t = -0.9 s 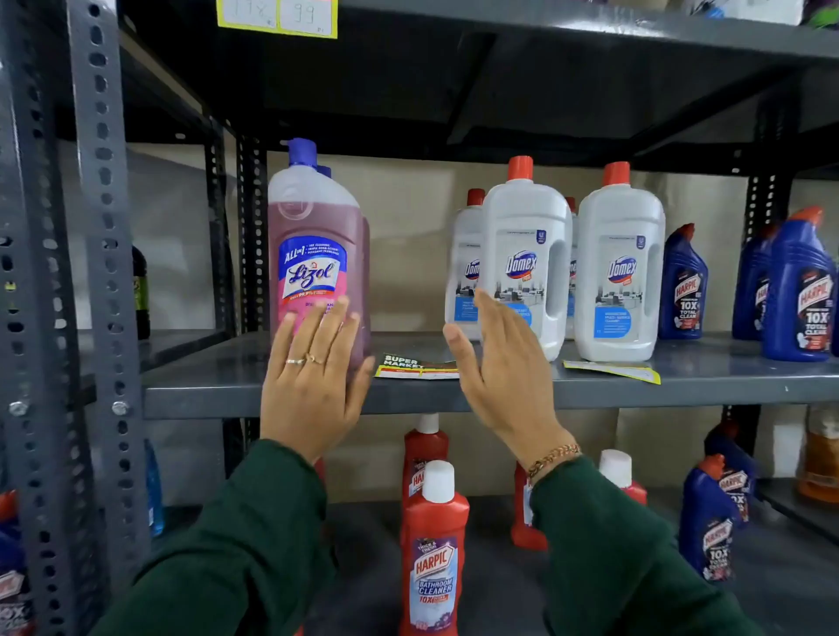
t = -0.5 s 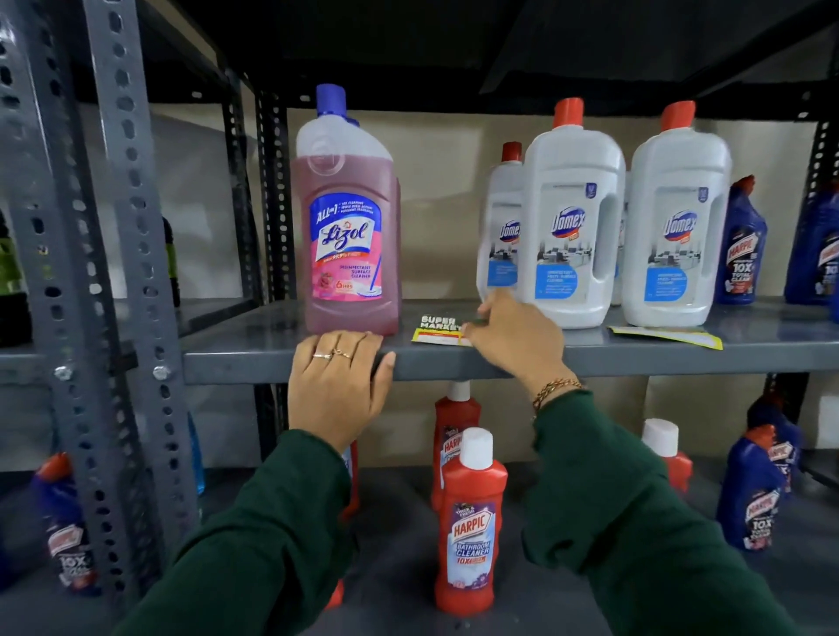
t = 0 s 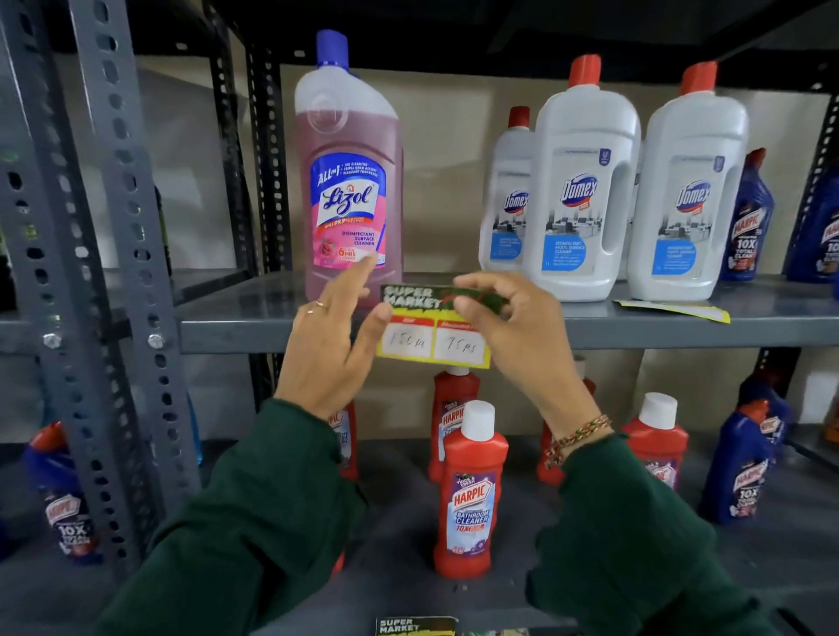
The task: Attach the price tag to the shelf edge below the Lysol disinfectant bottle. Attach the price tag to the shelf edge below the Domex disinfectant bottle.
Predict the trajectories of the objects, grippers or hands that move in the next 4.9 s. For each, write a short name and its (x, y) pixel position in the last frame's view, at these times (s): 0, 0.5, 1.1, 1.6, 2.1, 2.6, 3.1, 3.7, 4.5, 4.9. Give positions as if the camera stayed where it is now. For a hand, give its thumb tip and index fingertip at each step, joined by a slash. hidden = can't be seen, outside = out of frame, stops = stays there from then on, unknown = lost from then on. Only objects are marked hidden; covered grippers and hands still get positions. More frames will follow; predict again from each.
yellow price tag marked 150/75 Rs: (437, 325) (371, 370) (368, 384) (368, 361) (376, 358) (369, 357) (376, 357) stops
yellow price tag marked 200/160 Rs: (673, 309) (673, 309) (673, 309) (673, 309) (673, 309) (673, 309) (673, 309) (645, 309) (673, 366) (659, 378)
left hand: (387, 304)/(386, 273) (353, 339)/(353, 343) (353, 348)/(343, 348) (350, 323)/(344, 323) (349, 320)/(347, 300) (328, 310)/(336, 287) (321, 308)/(334, 253) (618, 315)/(598, 325) (656, 331)/(654, 337) (647, 339)/(643, 345)
right hand: (454, 302)/(451, 282) (394, 333)/(392, 331) (386, 349)/(399, 355) (386, 323)/(397, 335) (376, 314)/(420, 287) (403, 305)/(413, 320) (468, 287)/(458, 294) (693, 299)/(715, 283) (711, 342)/(705, 338) (682, 348)/(691, 349)

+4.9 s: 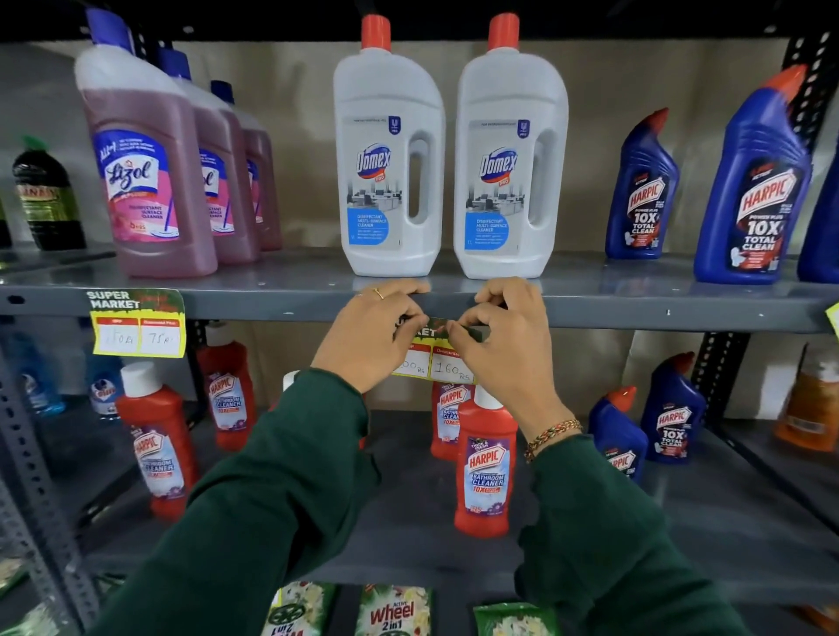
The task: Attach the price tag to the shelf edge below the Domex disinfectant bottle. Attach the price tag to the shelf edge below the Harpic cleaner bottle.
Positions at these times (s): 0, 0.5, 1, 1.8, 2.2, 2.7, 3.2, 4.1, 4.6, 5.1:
yellow price tag marked 200/160 Rs: (434, 354) (433, 330) (436, 328) (437, 326) (429, 326) stops
yellow price tag marked 120/100 Rs: (834, 317) (834, 317) (834, 317) (834, 317) (834, 317) outside outside outside outside outside
left hand: (418, 315)/(418, 321) (418, 291)/(418, 298) (414, 299)/(417, 280) (401, 281)/(408, 283) (387, 260)/(393, 232) (781, 313)/(738, 292) (814, 303)/(771, 280) (809, 330)/(789, 341) (817, 304)/(789, 324) (821, 300)/(793, 287)
right hand: (450, 325)/(462, 326) (452, 302)/(463, 308) (436, 286)/(470, 275) (475, 288)/(470, 285) (542, 291)/(505, 276) (838, 319)/outside outside outside outside outside

